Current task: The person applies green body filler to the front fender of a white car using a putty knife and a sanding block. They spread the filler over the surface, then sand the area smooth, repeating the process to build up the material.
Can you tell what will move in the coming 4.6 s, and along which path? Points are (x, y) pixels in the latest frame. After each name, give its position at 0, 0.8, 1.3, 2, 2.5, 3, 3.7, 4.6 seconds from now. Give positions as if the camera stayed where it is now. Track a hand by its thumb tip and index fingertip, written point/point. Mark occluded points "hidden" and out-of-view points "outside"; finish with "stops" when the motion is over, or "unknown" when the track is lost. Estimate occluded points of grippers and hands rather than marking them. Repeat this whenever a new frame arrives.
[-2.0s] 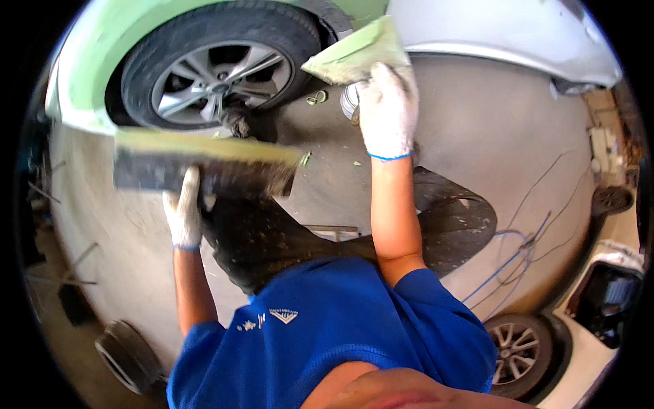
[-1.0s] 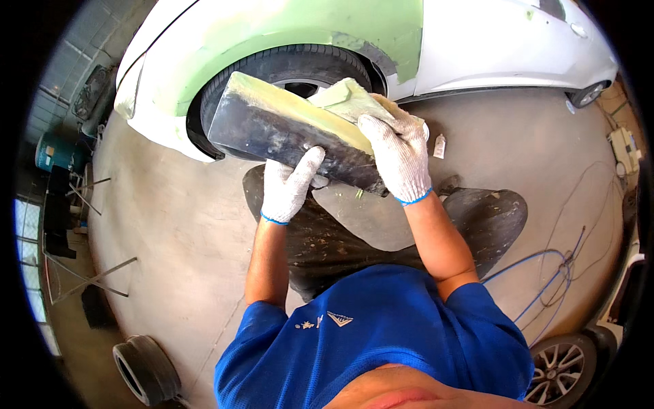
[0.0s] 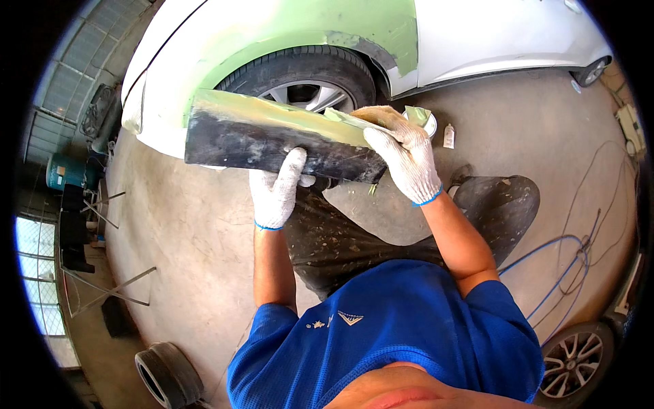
wide dark metal filler spreader: (286, 137) (266, 143) (274, 149) (284, 64) (375, 71) (391, 47) stops
small rectangular filler scraper: (356, 121) (424, 121) (414, 140) (413, 127) stops
left hand: (298, 150)/(292, 139) (258, 150)/(251, 138) (263, 164)/(254, 154) (293, 105)/(287, 95) (364, 70)/(380, 67) (377, 30)/(392, 37) (384, 35)/(400, 42) (388, 29)/(408, 35)
right hand: (371, 131)/(356, 119) (430, 133)/(424, 123) (416, 150)/(417, 144) (429, 83)/(427, 83) (388, 91)/(382, 78) (400, 87)/(410, 68) (385, 79)/(401, 59) (384, 79)/(405, 58)

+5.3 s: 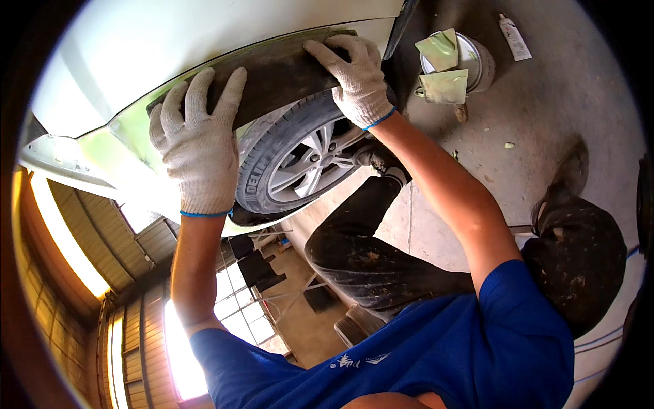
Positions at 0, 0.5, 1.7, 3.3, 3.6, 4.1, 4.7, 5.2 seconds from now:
wide dark metal filler spreader: (264, 76) (262, 74) (273, 74) (259, 113) (267, 88) (272, 71) (294, 120) (295, 113)
left hand: (217, 123)/(242, 74) (215, 121)/(243, 77) (224, 119)/(255, 70) (222, 154)/(235, 107) (224, 129)/(246, 79) (224, 110)/(254, 65) (263, 156)/(278, 133) (275, 149)/(292, 124)
right hand: (334, 78)/(308, 47) (334, 76)/(304, 50) (340, 72)/(316, 49) (326, 89)/(297, 76) (337, 77)/(310, 57) (335, 68)/(312, 47) (338, 103)/(312, 96) (340, 100)/(320, 90)

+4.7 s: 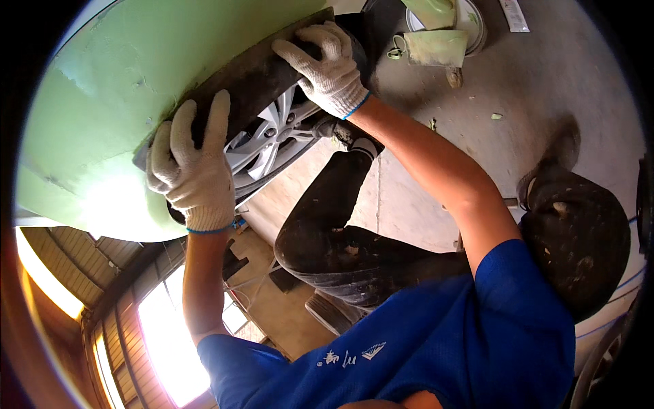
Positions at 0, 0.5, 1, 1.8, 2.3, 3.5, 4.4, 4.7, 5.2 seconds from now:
wide dark metal filler spreader: (245, 87) (246, 78) (247, 76) (256, 66) (218, 12) (236, 23) (253, 96) (251, 50) outside
left hand: (206, 140)/(224, 106) (221, 128)/(243, 92) (240, 136)/(262, 100) (216, 133)/(244, 83) (119, 82)/(191, 2) (154, 89)/(211, 19) (215, 156)/(238, 114) (182, 128)/(225, 65) (134, 67)/outside
right hand: (302, 63)/(270, 54) (304, 60)/(279, 47) (318, 65)/(315, 52) (330, 56)/(313, 29) (304, 19)/outside (311, 36)/(285, 3) (306, 80)/(277, 71) (336, 49)/(315, 16) (322, 12)/outside

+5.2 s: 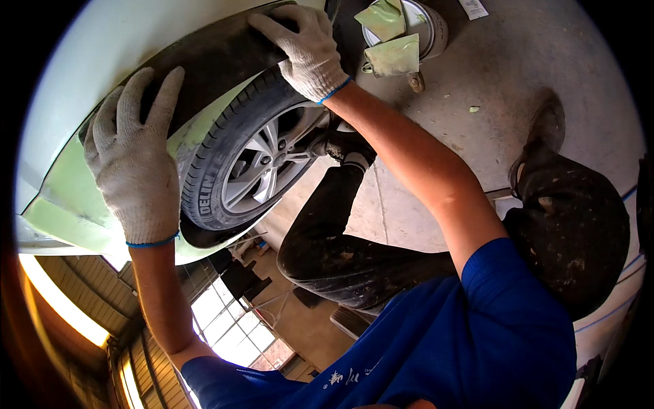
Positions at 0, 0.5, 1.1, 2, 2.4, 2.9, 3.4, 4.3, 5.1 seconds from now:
wide dark metal filler spreader: (199, 63) (232, 122) (206, 79) (239, 128) (195, 72) (203, 91) (249, 127) (208, 77) (219, 99)
left hand: (137, 133)/(173, 73) (204, 181)/(217, 144) (147, 148)/(179, 90) (212, 184)/(225, 144) (138, 145)/(172, 84) (162, 154)/(187, 103) (230, 177)/(237, 153) (170, 139)/(194, 96) (184, 161)/(204, 120)
right hand: (281, 49)/(252, 26) (286, 87)/(258, 84) (284, 58)/(252, 40) (295, 97)/(264, 90) (273, 57)/(239, 42) (271, 64)/(236, 55) (289, 105)/(264, 102) (268, 60)/(238, 54) (288, 76)/(260, 67)

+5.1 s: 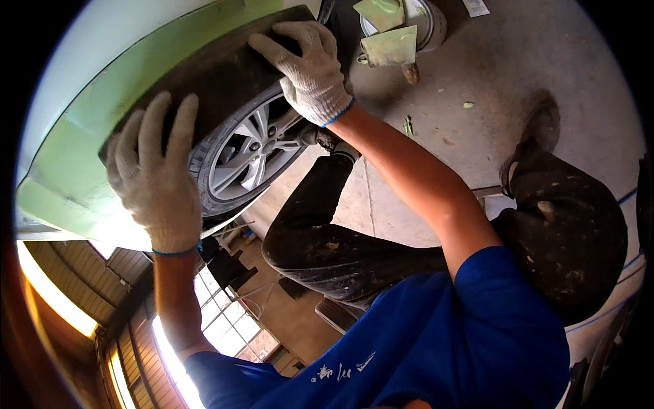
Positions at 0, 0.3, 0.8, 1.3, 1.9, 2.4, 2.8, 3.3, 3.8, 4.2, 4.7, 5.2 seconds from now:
wide dark metal filler spreader: (209, 82) (195, 51) (205, 97) (254, 123) (397, 221) (289, 233) (305, 221) (305, 229) (303, 236) (288, 236) (296, 225) (295, 219)
small rectangular filler scraper: (389, 47) (389, 47) (389, 47) (389, 47) (389, 47) (389, 47) (392, 47) (391, 70) (403, 62) (404, 58) (438, 128) (378, 104)
left hand: (170, 144)/(192, 102) (133, 116)/(171, 63) (178, 145)/(196, 114) (242, 181)/(248, 151) (414, 193)/(403, 167) (277, 243)/(286, 229) (290, 235)/(297, 230) (284, 241)/(289, 227) (283, 244)/(292, 235) (274, 249)/(284, 238) (276, 238)/(284, 233) (280, 229)/(287, 224)
right hand: (281, 62)/(253, 51) (268, 39)/(239, 28) (260, 69)/(231, 67) (308, 96)/(283, 91) (394, 203)/(396, 184) (450, 61)/(431, 41) (403, 48)/(416, 25) (409, 41)/(425, 29) (410, 77)/(422, 61) (412, 66)/(424, 53) (439, 114)/(434, 112) (368, 107)/(357, 41)

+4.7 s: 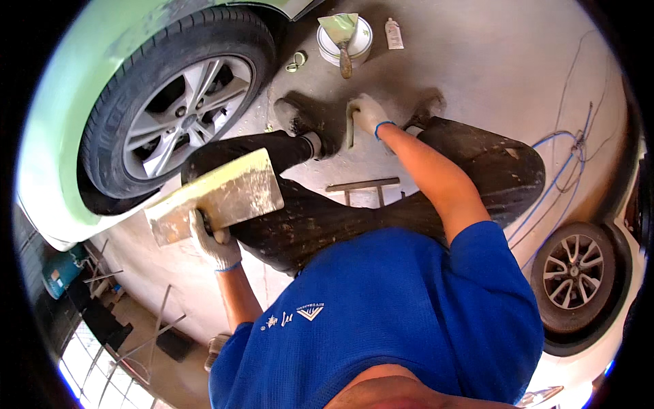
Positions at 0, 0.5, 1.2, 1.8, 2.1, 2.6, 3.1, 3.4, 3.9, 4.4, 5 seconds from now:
small rectangular filler scraper: (350, 124) (363, 55) (475, 31) (465, 21) (360, 4) (333, 7) (332, 6) (337, 10) outside hidden outside
left hand: (191, 213)/(200, 208) (195, 204)/(203, 200) (197, 215)/(203, 205) (194, 208)/(200, 201) (203, 217)/(196, 203) (187, 217)/(196, 206) (189, 219)/(196, 206) (190, 214)/(199, 206) (211, 193)/(221, 194) (209, 195)/(213, 192) (206, 197)/(212, 194)
right hand: (354, 111)/(349, 111) (371, 47)/(374, 16) (486, 20)/(478, 8) (490, 11)/outside (370, 0)/outside (340, 0)/(334, 0) (337, 2)/(333, 1) (345, 7)/(337, 5) outside unknown

